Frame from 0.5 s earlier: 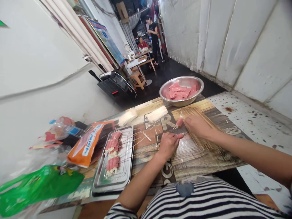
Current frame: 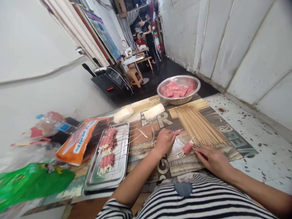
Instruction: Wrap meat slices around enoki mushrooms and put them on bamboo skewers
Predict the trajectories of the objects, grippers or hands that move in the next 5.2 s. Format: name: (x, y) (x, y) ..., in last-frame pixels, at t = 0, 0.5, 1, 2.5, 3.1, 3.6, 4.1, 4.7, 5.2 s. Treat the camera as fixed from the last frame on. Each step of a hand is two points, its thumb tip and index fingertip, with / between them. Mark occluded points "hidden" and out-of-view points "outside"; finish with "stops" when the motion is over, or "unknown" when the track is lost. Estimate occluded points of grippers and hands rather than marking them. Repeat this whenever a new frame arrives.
bamboo skewer with meat-enoki roll: (188, 148) (185, 146) (184, 145) (177, 123) stops
meat-wrapped enoki roll: (176, 133) (176, 133) (176, 134) (174, 121) stops
pink meat slice: hidden hidden hidden hidden hidden hidden (175, 87) (165, 127) (170, 141)
left hand: (176, 135)/(176, 136) (176, 135)/(176, 136) (177, 135)/(177, 135) (174, 127)/(175, 123) (178, 130)/(173, 121) (170, 135)/(172, 130) (167, 133)/(170, 128) (157, 128)/(158, 122) (160, 129)/(163, 123)
right hand: (197, 153)/(194, 155) (194, 150)/(191, 152) (191, 148)/(189, 151) (182, 126)/(181, 128) (193, 114)/(194, 117) unknown

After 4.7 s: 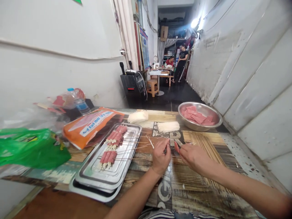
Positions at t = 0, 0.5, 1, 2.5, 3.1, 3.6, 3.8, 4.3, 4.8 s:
pink meat slice: (177, 147) (179, 166) stops
small bunch of enoki mushrooms: hidden hidden (169, 128) (169, 110) (168, 124) (169, 122) (169, 114) (174, 133) (177, 137)
left hand: (168, 145)/(171, 139) (170, 147)/(174, 142) (172, 149)/(177, 145) (175, 152)/(180, 150) (176, 155)/(181, 152) (176, 156)/(181, 153) (175, 153)/(180, 150) (174, 128)/(172, 135) (178, 134)/(177, 140)
right hand: (180, 156)/(179, 157) (179, 127)/(179, 128) (177, 129)/(178, 129) (175, 116)/(176, 119) (177, 127)/(178, 128) (177, 124)/(177, 125) (176, 119)/(177, 122) (175, 136)/(177, 137) (177, 138)/(181, 140)

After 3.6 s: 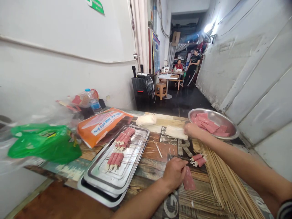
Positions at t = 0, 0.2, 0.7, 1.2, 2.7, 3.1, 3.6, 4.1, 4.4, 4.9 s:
pink meat slice: (188, 179) (188, 179) (188, 179) (188, 179) (188, 179) (188, 179) (188, 179) (186, 175) (185, 175) (185, 172)
small bunch of enoki mushrooms: (177, 128) (178, 120) (184, 142) (186, 146) (188, 146) (185, 151) (186, 172) (185, 177) stops
left hand: (184, 166)/(189, 164) (183, 163)/(188, 160) (184, 136)/(181, 143) (188, 143)/(186, 149) (189, 145)/(189, 149) (188, 154)/(193, 156) (188, 176)/(189, 175) (187, 185)/(190, 185) (186, 191)/(187, 183) (184, 182)/(184, 182)
right hand: (186, 131)/(186, 132) (185, 126)/(186, 129) (185, 144)/(187, 146) (187, 147)/(191, 150) (188, 145)/(193, 151) (184, 147)/(187, 152) (188, 174)/(186, 175) (189, 184)/(182, 179) (189, 187)/(183, 182) (189, 182)/(183, 180)

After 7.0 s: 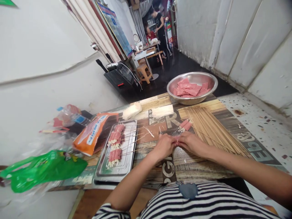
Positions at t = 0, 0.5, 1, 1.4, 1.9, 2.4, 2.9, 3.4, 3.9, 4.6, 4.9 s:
bamboo skewer with meat-enoki roll: (187, 126) (187, 126) (187, 126) (187, 126) (187, 126) (187, 126) (187, 126) (187, 126) (188, 124) (189, 151) (190, 150)
meat-wrapped enoki roll: (184, 123) (184, 123) (184, 123) (184, 123) (184, 123) (184, 123) (184, 123) (184, 123) (184, 121) (184, 147) (185, 146)
pink meat slice: (176, 142) (176, 143) (175, 141) (176, 141) (176, 140) (175, 139) (176, 136) (177, 136) (179, 135) stops
left hand: (178, 144)/(178, 146) (177, 146)/(176, 143) (177, 144)/(177, 145) (176, 143)/(177, 141) (175, 140)/(176, 143) (174, 138)/(175, 142) (177, 138)/(176, 138) (178, 137)/(176, 137) stops
right hand: (176, 143)/(175, 143) (176, 144)/(179, 148) (177, 142)/(177, 142) (177, 142)/(177, 143) (177, 141)/(178, 142) (178, 141)/(178, 141) (178, 136)/(177, 136) unknown

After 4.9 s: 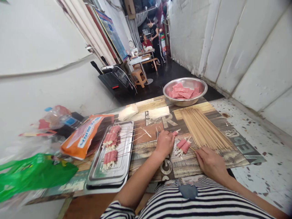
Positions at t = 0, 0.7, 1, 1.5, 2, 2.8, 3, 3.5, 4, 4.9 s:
bamboo skewer with meat-enoki roll: (186, 147) (185, 145) (184, 145) (181, 141) (180, 140) (177, 129) stops
meat-wrapped enoki roll: (181, 144) (180, 142) (180, 142) (177, 138) (176, 137) (172, 128) stops
pink meat slice: (175, 133) (175, 134) (175, 134) (174, 135) (173, 135) (168, 127) stops
small bunch of enoki mushrooms: (179, 130) (178, 131) (178, 131) (177, 132) (176, 131) (170, 122) stops
bamboo skewer: hidden hidden hidden hidden hidden hidden hidden (204, 120) (191, 140) (190, 141)
left hand: (175, 135)/(173, 137) (174, 135)/(173, 137) (175, 135)/(173, 138) (174, 136)/(173, 140) (179, 141)/(173, 137) (176, 133)/(169, 127) (175, 134)/(170, 128) (173, 132)/(173, 126) (175, 134)/(175, 128) (175, 133)/(175, 128)
right hand: (197, 152)/(197, 155) (195, 149)/(196, 154) (194, 149)/(195, 154) (190, 145)/(191, 150) (187, 142)/(186, 145) unknown

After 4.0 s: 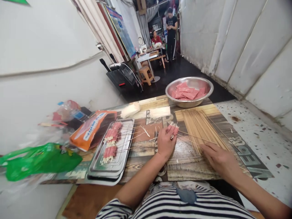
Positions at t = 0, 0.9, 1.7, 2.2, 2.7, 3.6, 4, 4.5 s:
bamboo skewer: (191, 144) (190, 144) (186, 143) (187, 143) (191, 141) (190, 139) (189, 138) (186, 136)
right hand: (206, 152)/(200, 147) (204, 151)/(199, 149) (199, 150)/(192, 148) (198, 149)/(195, 148) (206, 153)/(202, 149) (204, 147)/(199, 145) (201, 144)/(197, 144) (194, 140)/(194, 141)

